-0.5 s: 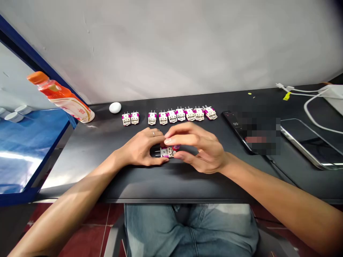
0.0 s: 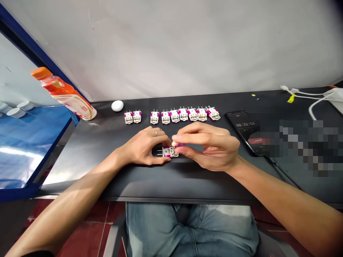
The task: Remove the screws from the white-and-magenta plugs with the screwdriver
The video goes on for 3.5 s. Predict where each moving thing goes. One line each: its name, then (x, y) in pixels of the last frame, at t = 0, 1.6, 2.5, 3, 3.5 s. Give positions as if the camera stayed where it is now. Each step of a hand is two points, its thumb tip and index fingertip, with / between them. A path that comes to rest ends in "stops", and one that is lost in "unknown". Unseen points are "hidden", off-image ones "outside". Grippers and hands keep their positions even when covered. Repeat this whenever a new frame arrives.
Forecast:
purple-and-red screwdriver: (177, 146) hidden hidden (176, 140) (170, 143)

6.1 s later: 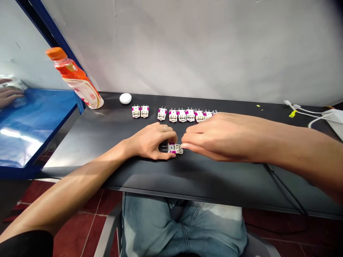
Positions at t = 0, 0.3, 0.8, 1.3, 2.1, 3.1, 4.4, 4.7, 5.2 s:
purple-and-red screwdriver: hidden hidden hidden (193, 131) (189, 127) (196, 119) (193, 122) (192, 122) (213, 120)
white-and-magenta plug: (175, 148) (175, 149) (176, 148) (172, 136) (164, 138) (151, 123) hidden hidden (153, 112)
white-and-magenta plug: (162, 113) (162, 113) (162, 113) (162, 113) (162, 113) (162, 113) (162, 113) (163, 118) (171, 146)
left hand: (174, 155)/(173, 145) (174, 155)/(173, 145) (175, 154)/(173, 145) (170, 140)/(171, 132) (169, 144)/(171, 132) (154, 133)/(158, 123) (158, 121)/(161, 118) (161, 123)/(164, 115) (173, 156)/(172, 141)
right hand: (191, 144)/(200, 150) (193, 144)/(200, 150) (195, 144)/(199, 152) (199, 130)/(194, 134) (192, 127)/(189, 131) (201, 120)/(193, 119) (194, 124)/(185, 123) (194, 124)/(185, 123) (204, 112)/(211, 121)

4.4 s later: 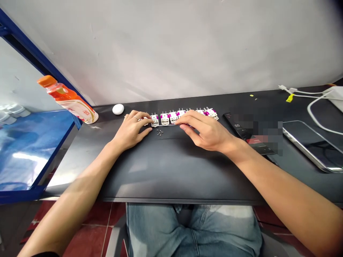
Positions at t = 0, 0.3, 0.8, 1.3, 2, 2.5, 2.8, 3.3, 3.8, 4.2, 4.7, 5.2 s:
purple-and-red screwdriver: (181, 125) (180, 125) (196, 122) (188, 137) (176, 144) (177, 143) (176, 143) (178, 144) (173, 149) (174, 145) (180, 148) (177, 139)
white-and-magenta plug: (154, 120) (155, 124) (164, 151) (168, 155) stops
left hand: (150, 127)/(153, 124) (154, 129)/(156, 120) (167, 160)/(165, 145) (169, 165)/(166, 152) (171, 167)/(168, 152) (170, 166)/(169, 153) (170, 165)/(168, 153) (170, 166)/(170, 153) (170, 165)/(170, 152) (170, 165)/(169, 152) stops
right hand: (183, 126)/(174, 127) (182, 126)/(174, 126) (185, 116)/(196, 122) (174, 132)/(188, 134) (171, 136)/(175, 137) (171, 144)/(177, 144) (171, 145)/(177, 145) (177, 146)/(176, 147) (178, 145)/(178, 149) (177, 146)/(174, 148) (181, 146)/(186, 150) (178, 134)/(181, 139)

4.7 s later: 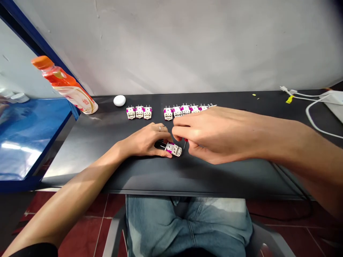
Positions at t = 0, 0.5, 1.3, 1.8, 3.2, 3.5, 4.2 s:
purple-and-red screwdriver: (186, 141) (185, 132) (182, 134) (185, 137) (190, 133) (189, 134) (187, 135)
right hand: (188, 139)/(192, 144) (187, 127)/(188, 132) (185, 131)/(184, 135) (182, 139)/(188, 141) (191, 129)/(186, 131) unknown

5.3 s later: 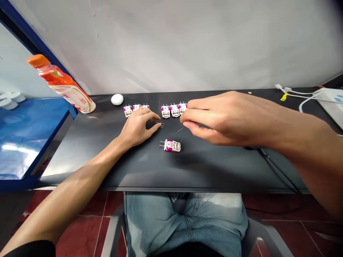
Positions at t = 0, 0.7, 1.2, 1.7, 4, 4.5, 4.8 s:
left hand: (158, 123)/(159, 121) (173, 154)/(172, 142) (172, 153)/(168, 144) (172, 153)/(167, 144) (171, 152)/(169, 142) stops
right hand: (188, 121)/(188, 124) (183, 138)/(189, 142) (183, 145)/(186, 154) (192, 140)/(184, 148) unknown

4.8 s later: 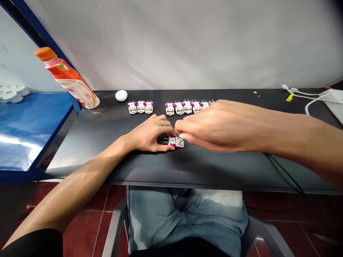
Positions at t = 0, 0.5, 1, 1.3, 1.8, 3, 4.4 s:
purple-and-red screwdriver: hidden hidden (187, 125) (190, 118) (187, 136) hidden (178, 109)
white-and-magenta plug: (176, 142) (176, 142) (176, 142) (176, 142) (176, 142) (157, 108) (157, 107)
white-and-magenta plug: (170, 109) (170, 109) (170, 109) (170, 109) (170, 109) hidden (170, 116)
left hand: (174, 149)/(172, 140) (175, 150)/(175, 139) (167, 125)/(166, 127) (163, 121)/(165, 119) (151, 109)/(155, 107) (137, 97)/(146, 98) (147, 103)/(150, 92)
right hand: (186, 138)/(185, 137) (186, 135)/(192, 140) (190, 122)/(186, 127) (196, 119)/(190, 121) (190, 144)/(167, 138) (160, 115)/(159, 105) (175, 124)/(168, 114)

